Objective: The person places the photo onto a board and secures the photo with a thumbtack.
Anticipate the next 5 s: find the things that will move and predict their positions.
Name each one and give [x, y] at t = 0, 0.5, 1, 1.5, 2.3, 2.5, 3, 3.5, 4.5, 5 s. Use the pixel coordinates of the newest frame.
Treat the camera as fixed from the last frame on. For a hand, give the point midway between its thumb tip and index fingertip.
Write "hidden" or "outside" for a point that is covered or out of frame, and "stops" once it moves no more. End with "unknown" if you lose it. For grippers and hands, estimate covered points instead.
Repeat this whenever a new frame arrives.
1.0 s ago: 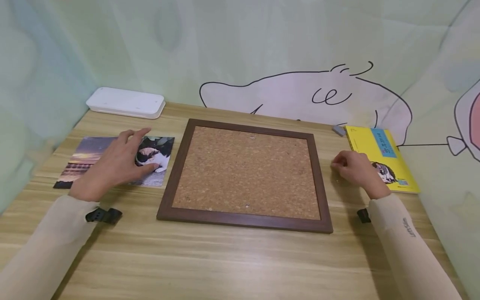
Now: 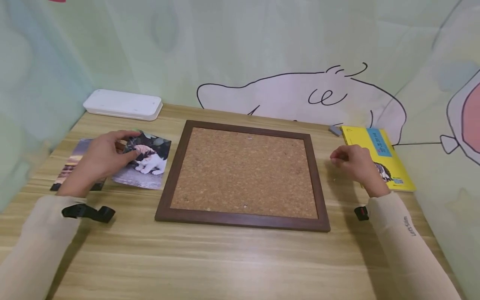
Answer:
cat photo: [144, 161] [146, 149] [187, 150] [208, 154] [219, 162] stops
small metal thumbtack: [331, 159] [318, 155] [300, 150] [294, 149] [280, 145] [271, 143] [236, 140] [226, 142] stops
left hand: [134, 143] [137, 128] [170, 132] [191, 134] [202, 148] stops
right hand: [321, 160] [308, 153] [290, 148] [284, 147] [271, 144] [263, 142] [228, 141] [218, 145] stops

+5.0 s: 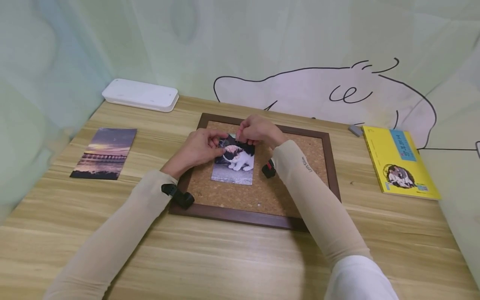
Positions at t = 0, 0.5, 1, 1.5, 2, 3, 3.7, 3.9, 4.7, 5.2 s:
cat photo: [234, 161] [235, 161] [238, 162] [243, 165] stops
sunset pier photo: [104, 153] [104, 153] [104, 153] [104, 153] [104, 153] [110, 156] [108, 157] [113, 153] [168, 138] [209, 140]
small metal thumbtack: [352, 183] [352, 183] [352, 183] [352, 183] [352, 183] [353, 183] [354, 183] [355, 182] [353, 172] [348, 167]
left hand: [217, 144] [218, 144] [215, 143] [169, 135] [115, 139] [100, 148] [91, 143] [95, 140] [144, 124] [183, 125]
right hand: [230, 139] [230, 141] [242, 135] [280, 140] [316, 155] [340, 180] [342, 180] [343, 177] [340, 167] [335, 161]

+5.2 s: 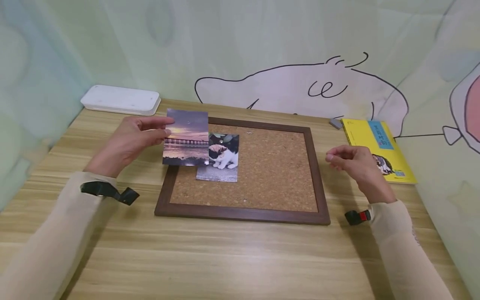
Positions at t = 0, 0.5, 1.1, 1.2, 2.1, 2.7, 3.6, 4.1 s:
sunset pier photo: [186, 137] [217, 138] [247, 143] [252, 142] [274, 159] stops
small metal thumbtack: [327, 158] [322, 151] [311, 146] [308, 146] [298, 141] [278, 144] [275, 144] [274, 143]
left hand: [165, 127] [195, 127] [226, 131] [231, 131] [253, 151] stops
right hand: [317, 154] [312, 147] [301, 144] [299, 143] [287, 138] [269, 143] stops

